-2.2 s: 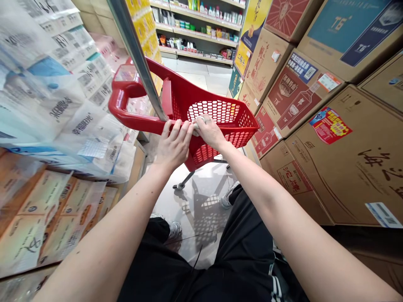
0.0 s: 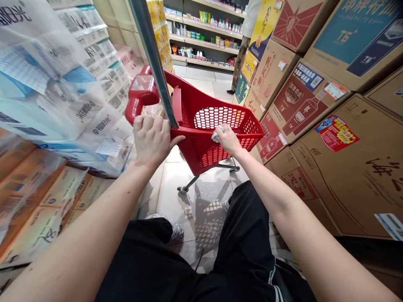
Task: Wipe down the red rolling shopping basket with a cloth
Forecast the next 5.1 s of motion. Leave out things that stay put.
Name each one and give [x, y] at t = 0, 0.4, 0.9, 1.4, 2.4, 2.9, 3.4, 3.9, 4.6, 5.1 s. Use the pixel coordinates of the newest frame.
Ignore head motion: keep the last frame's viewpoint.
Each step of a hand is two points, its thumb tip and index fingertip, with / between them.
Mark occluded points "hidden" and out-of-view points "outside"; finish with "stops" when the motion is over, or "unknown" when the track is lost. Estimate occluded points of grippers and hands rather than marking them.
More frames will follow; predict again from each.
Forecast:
pale gray cloth: [216, 136] [193, 131] [223, 132] [208, 129] [210, 148] [200, 142] [205, 131] [214, 135] [211, 135] [191, 130]
left hand: [185, 141]/[173, 128] [184, 137]/[172, 126] [191, 138]/[178, 130] [192, 136]/[180, 127] [190, 129]/[184, 128] [189, 128]/[182, 124] [189, 130]/[184, 125] [177, 132]/[174, 128] [171, 135]/[167, 129] [172, 134]/[169, 127]
right hand: [215, 136]/[215, 133] [193, 131]/[192, 126] [223, 131]/[222, 128] [207, 129]/[204, 126] [208, 154]/[204, 151] [199, 141]/[202, 134] [205, 133]/[208, 124] [213, 132]/[211, 126] [209, 136]/[210, 129] [188, 134]/[186, 125]

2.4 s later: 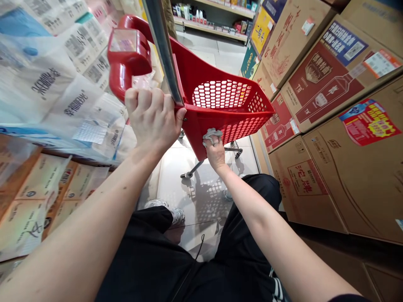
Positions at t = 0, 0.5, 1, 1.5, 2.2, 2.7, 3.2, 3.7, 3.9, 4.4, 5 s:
red rolling shopping basket: [205, 99] [206, 99] [203, 95] [199, 97] [201, 99] [198, 97] [197, 99] [197, 100] [197, 100] [198, 104] [197, 95]
pale gray cloth: [212, 135] [199, 129] [206, 115] [217, 120] [213, 121] [188, 114] [206, 118] [189, 119] [194, 120] [202, 122] [200, 131]
left hand: [185, 112]/[177, 109] [184, 111]/[175, 104] [185, 114]/[177, 105] [168, 116]/[163, 109] [159, 120]/[154, 110] [161, 118]/[156, 108] [168, 117]/[165, 107] [165, 123]/[161, 113] [167, 126]/[163, 115] [174, 126]/[165, 123] [176, 125]/[167, 124]
right hand: [209, 143]/[204, 139] [199, 128]/[202, 119] [207, 118]/[211, 105] [216, 117]/[214, 109] [211, 121]/[212, 112] [184, 118]/[181, 105] [205, 116]/[205, 110] [188, 120]/[181, 110] [193, 120]/[187, 111] [200, 122]/[195, 110] [185, 136]/[207, 117]

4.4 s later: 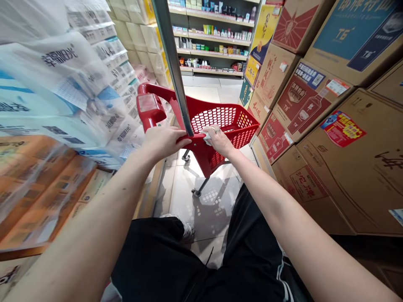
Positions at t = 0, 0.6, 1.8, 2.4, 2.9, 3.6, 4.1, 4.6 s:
red rolling shopping basket: [205, 126] [204, 121] [200, 118] [194, 117] [189, 115] [191, 118] [189, 118] [187, 121]
pale gray cloth: [208, 138] [207, 144] [202, 136] [193, 130] [200, 133] [199, 130] [202, 133] [203, 132]
left hand: [190, 140]/[184, 139] [192, 139]/[186, 139] [192, 134]/[186, 137] [185, 131]/[185, 118] [186, 132]/[187, 114] [180, 129]/[174, 142] stops
right hand: [207, 137]/[203, 130] [197, 147]/[211, 134] [198, 142]/[204, 129] [193, 132]/[192, 117] [197, 132]/[197, 125] [195, 122]/[197, 129] [198, 133]/[202, 125] [205, 123]/[199, 126]

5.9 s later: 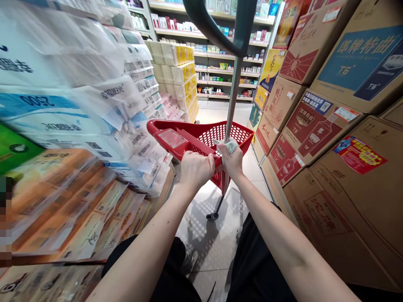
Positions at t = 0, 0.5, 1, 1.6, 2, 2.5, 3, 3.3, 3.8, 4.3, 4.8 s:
pale gray cloth: [228, 147] [235, 132] [238, 135] [232, 154] [236, 153] [239, 156] [231, 162] [241, 162] [258, 126] [260, 140] [231, 167]
left hand: [212, 157]/[206, 166] [217, 158]/[210, 168] [223, 161]/[217, 171] [219, 156]/[215, 161] [201, 145]/[198, 148] [199, 143]/[198, 149] [200, 142]/[200, 148] [201, 142]/[201, 148] [217, 143]/[215, 148] stops
right hand: [220, 146]/[222, 146] [225, 133]/[229, 130] [227, 134]/[229, 136] [223, 152]/[226, 153] [227, 152]/[228, 154] [228, 168]/[235, 151] [236, 167]/[227, 164] [243, 171]/[234, 161] [254, 124]/[256, 122] [267, 132]/[259, 138] [219, 172]/[233, 163]

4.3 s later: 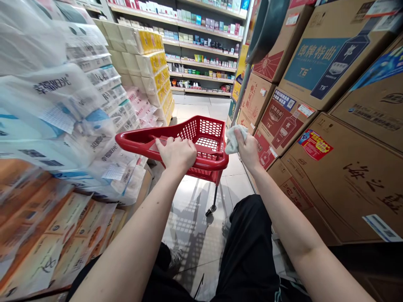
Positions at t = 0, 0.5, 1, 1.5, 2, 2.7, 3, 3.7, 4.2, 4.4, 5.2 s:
red rolling shopping basket: [188, 143] [188, 144] [190, 145] [197, 143] [196, 146] [196, 146] [196, 145] stops
pale gray cloth: [234, 138] [209, 166] [217, 164] [211, 151] [206, 146] [203, 147] [210, 143] [194, 142] [224, 141] [230, 141] [215, 139]
left hand: [191, 142]/[190, 146] [192, 141]/[192, 145] [191, 142]/[189, 149] [190, 140]/[185, 147] [195, 144]/[190, 149] [195, 143]/[189, 149] [189, 147]/[183, 151] [186, 145]/[181, 153] [193, 146]/[186, 155] [195, 146]/[188, 155] [202, 149]/[195, 158]
right hand: [239, 131]/[233, 136] [196, 173]/[211, 162] [211, 156]/[217, 159] [209, 139]/[217, 145] [200, 132]/[205, 139] [200, 136]/[206, 141] [204, 129]/[208, 139] [190, 140]/[195, 137] [224, 144]/[224, 136] [232, 136]/[232, 131] [211, 126]/[214, 135]

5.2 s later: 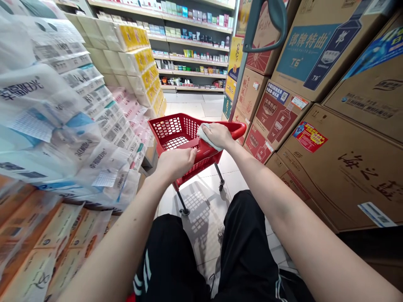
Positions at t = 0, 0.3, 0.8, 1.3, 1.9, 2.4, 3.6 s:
pale gray cloth: [208, 138] [210, 136] [208, 133] [211, 139] [198, 154] [205, 156] [214, 153]
left hand: [194, 150]/[188, 159] [180, 150]/[180, 164] [190, 153]/[189, 165] [191, 152]/[193, 165] [181, 146]/[186, 142] [182, 150]/[191, 157] [191, 149]/[192, 155]
right hand: [203, 124]/[206, 133] [205, 124]/[208, 132] [205, 126]/[212, 132] [210, 133]/[211, 133] [193, 151]/[198, 156] [202, 149]/[205, 156] [212, 159]/[210, 148]

